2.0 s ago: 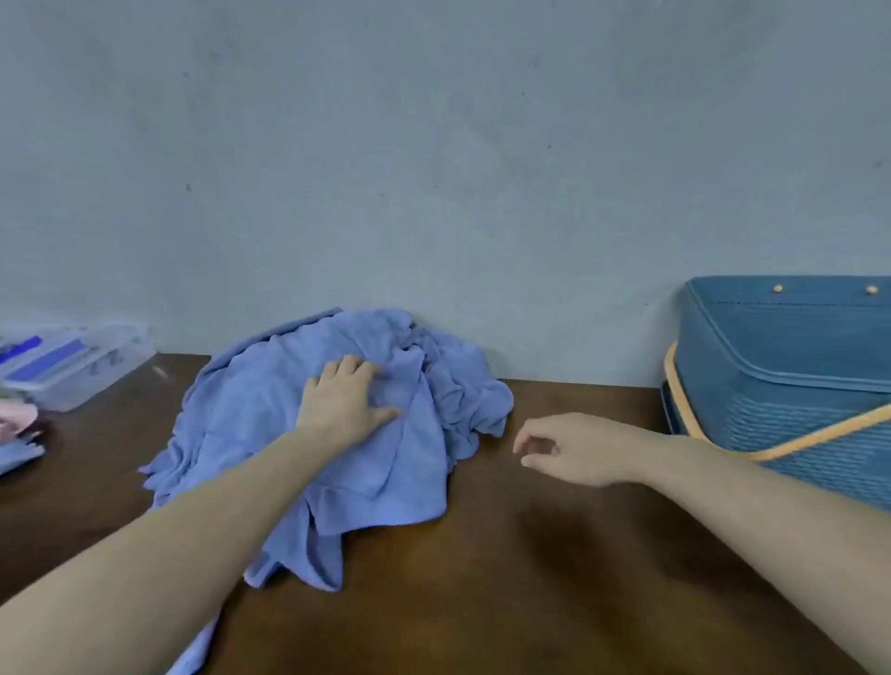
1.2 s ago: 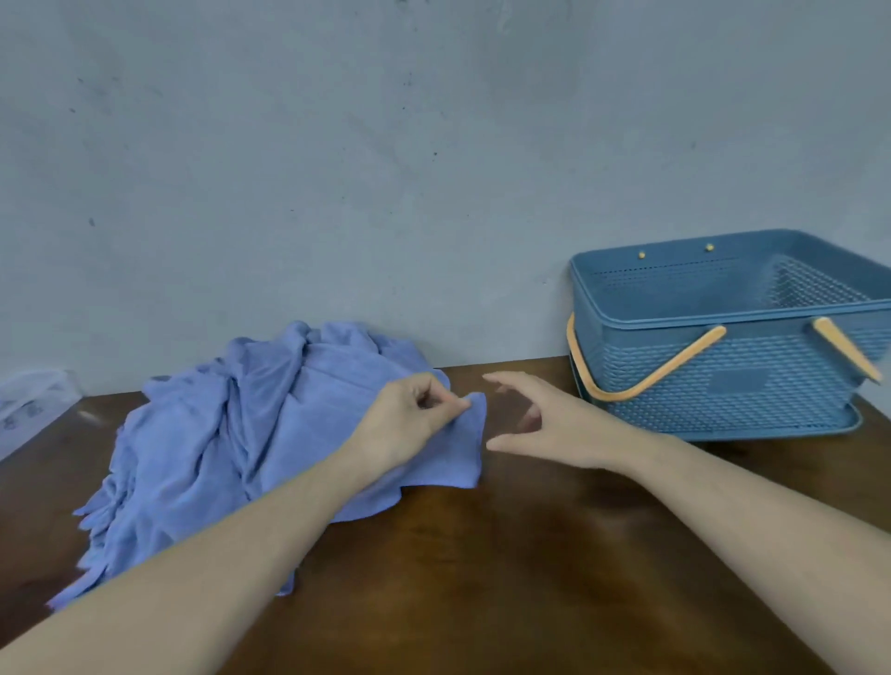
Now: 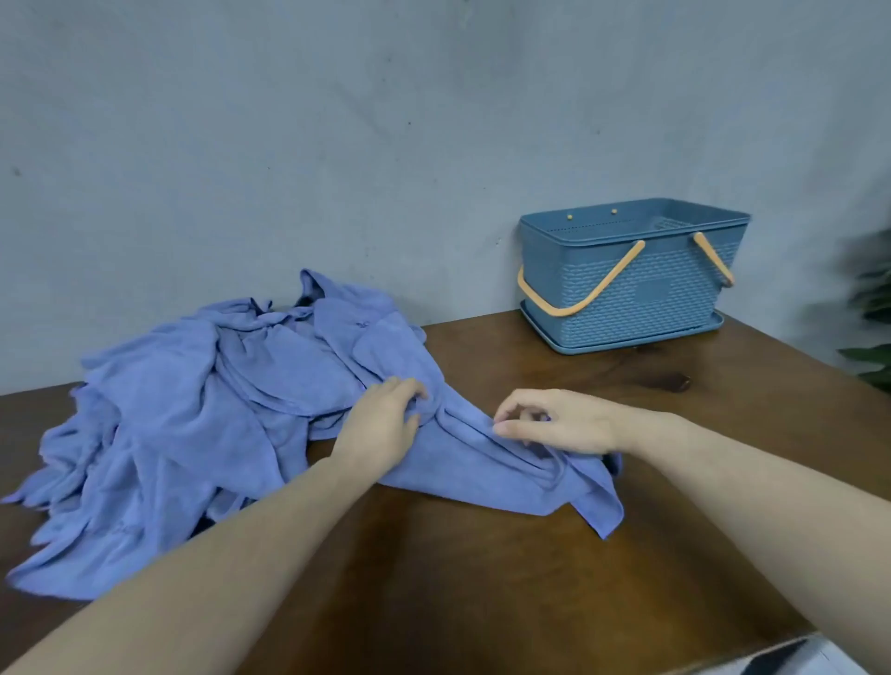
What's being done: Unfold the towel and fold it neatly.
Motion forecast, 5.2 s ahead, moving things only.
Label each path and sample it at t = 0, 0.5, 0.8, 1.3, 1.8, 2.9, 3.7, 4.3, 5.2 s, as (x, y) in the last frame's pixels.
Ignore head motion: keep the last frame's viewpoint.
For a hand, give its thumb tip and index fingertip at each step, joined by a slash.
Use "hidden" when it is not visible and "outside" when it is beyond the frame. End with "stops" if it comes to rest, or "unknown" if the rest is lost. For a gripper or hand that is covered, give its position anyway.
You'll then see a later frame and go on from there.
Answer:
blue microfiber towel: (452, 445) (449, 467) (481, 488) (479, 495) (532, 501) (547, 480) (549, 484) (541, 437) (532, 439)
left hand: (416, 414)/(423, 395) (381, 456)/(386, 447) (382, 443)/(395, 451) (409, 399)/(409, 400) (436, 374)/(427, 377) (466, 377)/(454, 375) (448, 360)/(457, 356) (441, 325)/(438, 312) (487, 387)/(476, 361)
right hand: (493, 428)/(495, 426) (482, 462)/(451, 447) (445, 441)/(474, 457) (466, 433)/(481, 427) (531, 400)/(535, 385) (533, 380)/(547, 358) (528, 375)/(533, 380) (515, 309)/(511, 309) (487, 351)/(473, 329)

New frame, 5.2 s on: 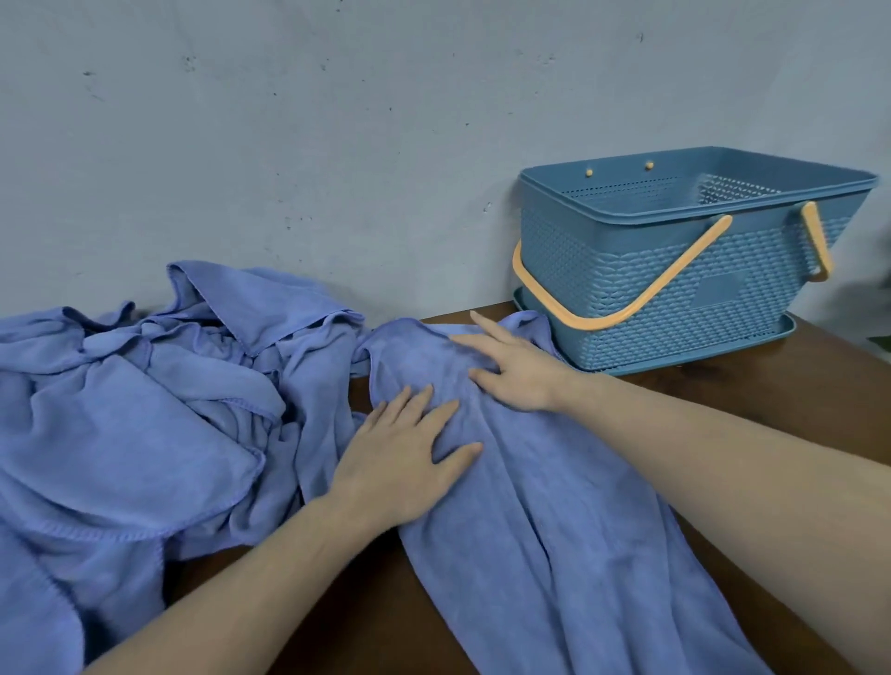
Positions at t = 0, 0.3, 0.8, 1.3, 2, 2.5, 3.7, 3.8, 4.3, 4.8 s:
blue microfiber towel: (543, 515) (536, 529) (556, 576) (537, 570) (549, 565) (549, 637) outside outside outside (535, 580)
left hand: (476, 443)/(458, 393) (457, 423)/(442, 396) (550, 604)/(536, 551) (463, 566)/(450, 558) outside (511, 637)/(512, 631) outside outside (414, 558)/(383, 551) (417, 511)/(403, 502)
right hand: (474, 373)/(453, 338) (503, 458)/(489, 418) (548, 528)/(527, 476) outside (722, 609)/(723, 609) outside outside outside (740, 570)/(691, 555) (612, 523)/(604, 465)

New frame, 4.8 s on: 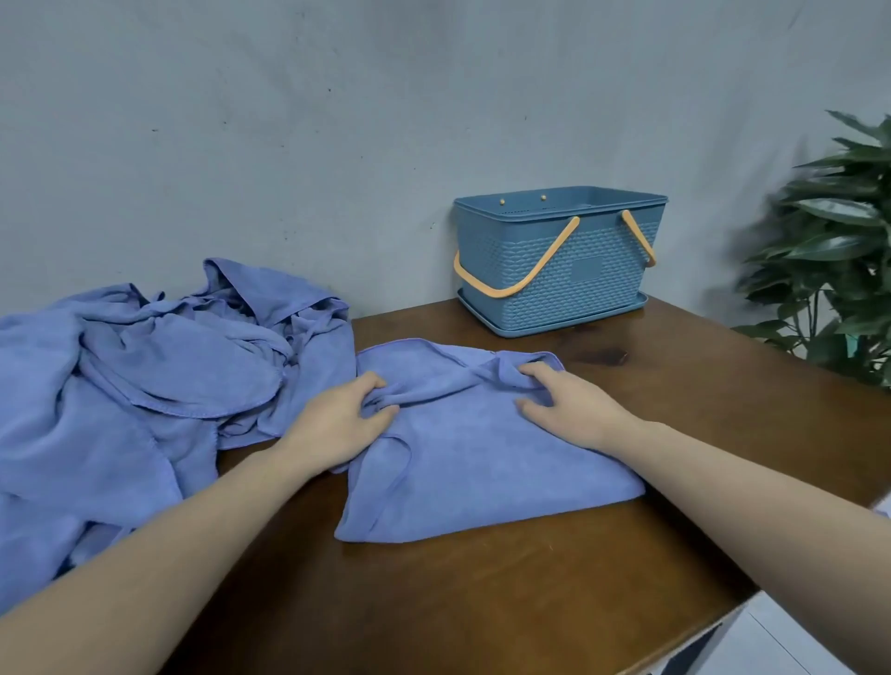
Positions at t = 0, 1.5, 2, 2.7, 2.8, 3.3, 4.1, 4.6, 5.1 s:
blue microfiber towel: (473, 445) (521, 486) (524, 477) (515, 469) (513, 466) (518, 468) (529, 495) (568, 555) (573, 525)
left hand: (392, 404)/(382, 400) (409, 367)/(399, 360) (412, 383)/(416, 363) (406, 372)/(387, 372) (411, 391)/(375, 399) (359, 501)/(372, 513) (358, 531)/(333, 535) (370, 606)/(402, 552) (331, 526)/(358, 501)
right hand: (520, 404)/(515, 375) (614, 356)/(584, 369) (594, 360)/(586, 364) (587, 373)/(602, 344) (598, 384)/(615, 378) (675, 506)/(712, 538) (745, 506)/(767, 537) outside/(776, 547) (811, 467)/(793, 471)

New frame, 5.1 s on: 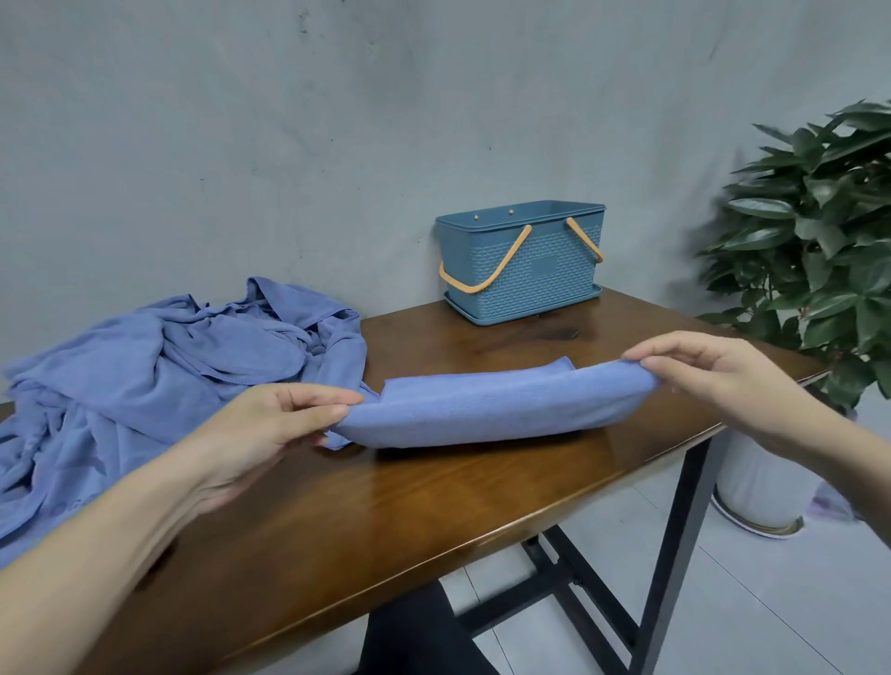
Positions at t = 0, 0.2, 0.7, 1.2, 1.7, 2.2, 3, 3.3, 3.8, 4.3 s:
blue microfiber towel: (494, 406) (489, 405) (483, 373) (487, 386) (485, 391) (482, 382) (487, 380) (499, 382) (465, 377) (421, 383)
left hand: (347, 413)/(363, 400) (355, 427)/(371, 395) (379, 341)/(380, 350) (400, 357)/(396, 360) (408, 378)/(407, 352) (442, 417)/(466, 403) (461, 380)/(468, 404) (498, 341)/(504, 356) (471, 363)/(469, 350) (396, 382)/(397, 380)
right hand: (643, 365)/(626, 365) (635, 384)/(611, 358) (579, 322)/(590, 327) (554, 346)/(555, 342) (564, 359)/(558, 347) (528, 380)/(514, 349) (591, 368)/(559, 355) (536, 355)/(553, 354) (486, 401)/(489, 355) (474, 413)/(453, 403)

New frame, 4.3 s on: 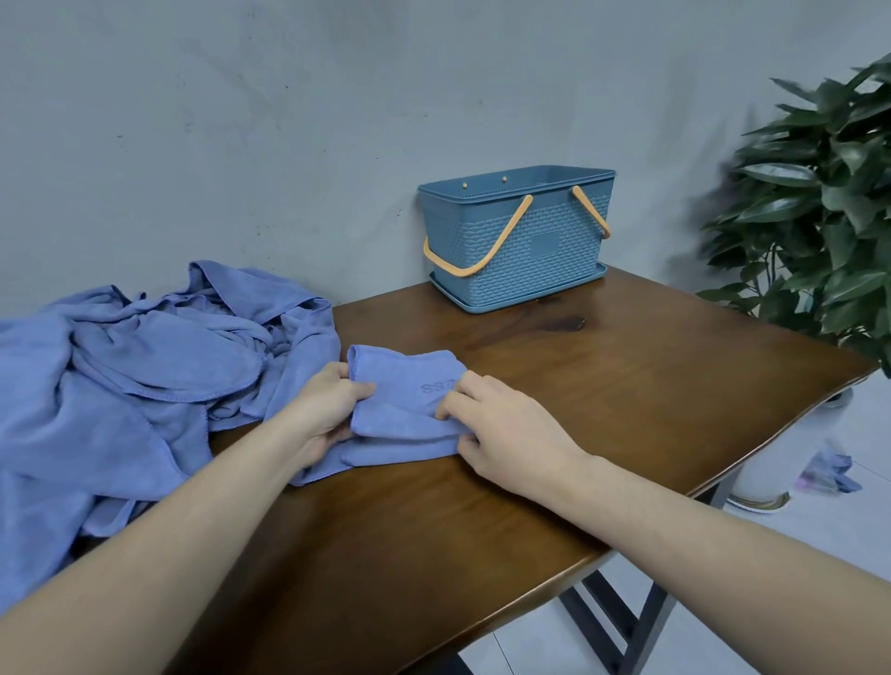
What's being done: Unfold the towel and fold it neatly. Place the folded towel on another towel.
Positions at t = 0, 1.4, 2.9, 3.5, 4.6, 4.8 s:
blue microfiber towel: (404, 404) (427, 390) (601, 298) (620, 294) stops
blue microfiber towel: (303, 362) (303, 362) (303, 362) (303, 362) (321, 293) (315, 307)
left hand: (373, 392)/(374, 390) (393, 360)/(390, 347) (578, 282)/(577, 276) (498, 335)/(506, 328) (382, 384)/(382, 376) (366, 361)/(364, 356)
right hand: (470, 432)/(444, 420) (463, 365)/(467, 341) (610, 299)/(605, 284) (536, 336)/(521, 316) (378, 313)/(377, 308) (373, 368)/(366, 329)

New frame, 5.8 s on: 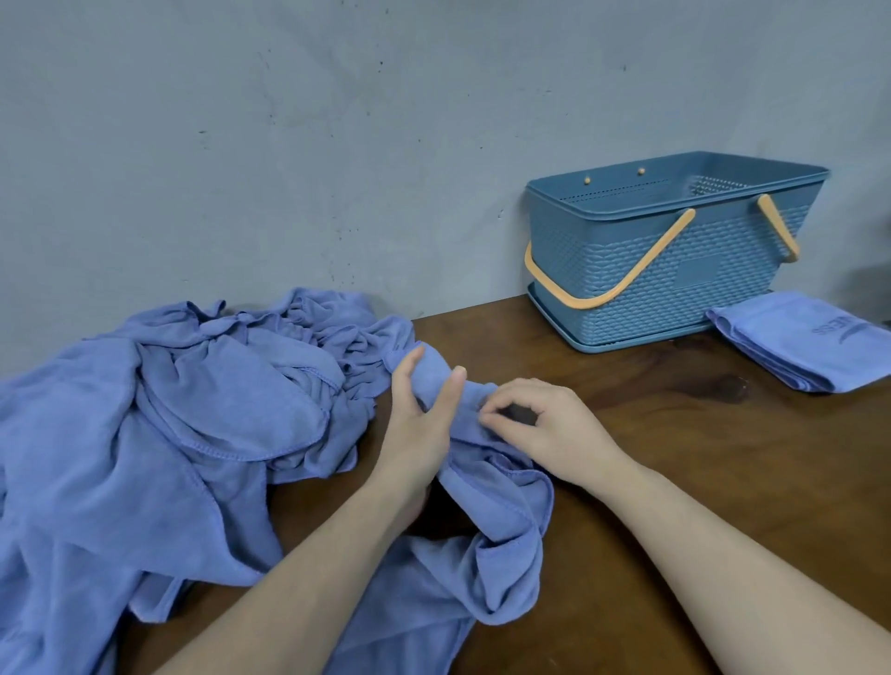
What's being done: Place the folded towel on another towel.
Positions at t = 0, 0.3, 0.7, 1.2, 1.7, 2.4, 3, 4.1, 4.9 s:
blue microfiber towel: (480, 522) (469, 509) (455, 503) (456, 495) (471, 475) (462, 437) (451, 457) (468, 422) (477, 424)
left hand: (461, 370)/(430, 341) (440, 396)/(429, 376) (374, 432)/(411, 397) (443, 425)/(432, 408) (470, 415)/(457, 379) (430, 403)/(444, 434) (451, 476)/(473, 462) (425, 465)/(420, 478) (418, 507)/(404, 503)
right hand: (486, 417)/(482, 419) (543, 373)/(538, 375) (565, 358)/(579, 345) (505, 456)/(486, 410) (499, 394)/(490, 371) (496, 404)/(471, 380) (468, 485)/(464, 393) (530, 460)/(536, 469) (584, 434)/(606, 452)

